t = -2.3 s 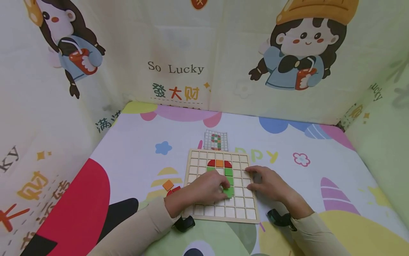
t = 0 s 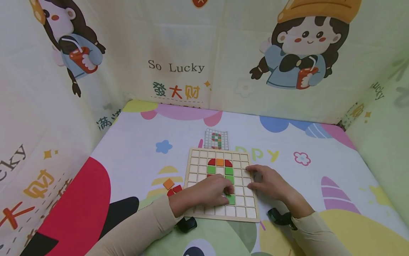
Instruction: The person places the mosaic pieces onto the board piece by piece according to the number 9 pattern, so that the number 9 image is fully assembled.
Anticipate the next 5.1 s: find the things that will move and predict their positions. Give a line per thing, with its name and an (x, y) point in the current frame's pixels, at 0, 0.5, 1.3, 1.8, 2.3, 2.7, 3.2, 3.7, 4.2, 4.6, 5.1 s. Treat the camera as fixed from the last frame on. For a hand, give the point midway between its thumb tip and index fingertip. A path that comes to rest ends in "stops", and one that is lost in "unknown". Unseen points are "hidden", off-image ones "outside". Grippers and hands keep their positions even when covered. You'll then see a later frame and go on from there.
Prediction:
left hand: (229, 202) (230, 201) (232, 200) (229, 192) (218, 183) (204, 179) (189, 179) (182, 185) (180, 190) (180, 189) (178, 186)

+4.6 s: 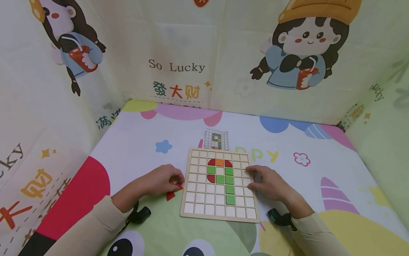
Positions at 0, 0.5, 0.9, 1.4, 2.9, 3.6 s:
red quarter-circle tile: (179, 187) (178, 186) (180, 184) (180, 182) (180, 180) (181, 177)
left hand: (180, 189) (178, 186) (178, 186) (179, 184) (178, 183) (180, 180)

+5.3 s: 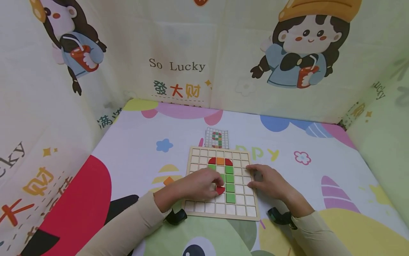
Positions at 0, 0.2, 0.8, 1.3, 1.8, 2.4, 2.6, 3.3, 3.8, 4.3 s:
red quarter-circle tile: (220, 190) (222, 194) (228, 202) (230, 205) (232, 210) stops
left hand: (220, 193) (222, 197) (229, 206) (230, 209) (232, 214) stops

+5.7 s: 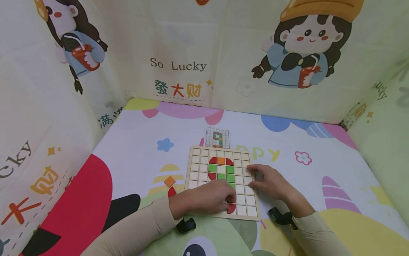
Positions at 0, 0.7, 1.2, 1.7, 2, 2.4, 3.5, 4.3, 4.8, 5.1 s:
left hand: (230, 209) (231, 206) (229, 200) (227, 195) (223, 191) (215, 184) (185, 175) (174, 179) (171, 180) (170, 182)

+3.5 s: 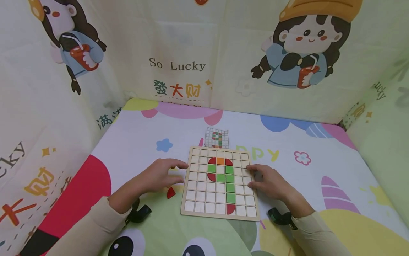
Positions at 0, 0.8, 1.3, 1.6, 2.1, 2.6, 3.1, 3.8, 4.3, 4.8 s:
orange square tile: (169, 181) (169, 181) (169, 181) (170, 182) (170, 181) (169, 180) (172, 178) (180, 180) (191, 184) (200, 186)
left hand: (184, 176) (173, 179) (170, 181) (169, 182) (167, 181) (166, 181) (169, 179) (178, 181) (189, 185) (198, 189)

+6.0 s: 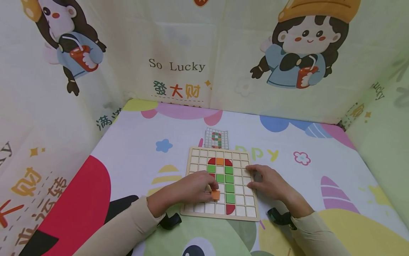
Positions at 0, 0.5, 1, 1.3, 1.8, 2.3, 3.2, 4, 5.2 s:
orange square tile: (215, 195) (218, 200) (219, 202) (220, 205) (221, 207) stops
left hand: (214, 196) (216, 201) (219, 203) (219, 206) (220, 209) (220, 211) (218, 210) (219, 209) (206, 195)

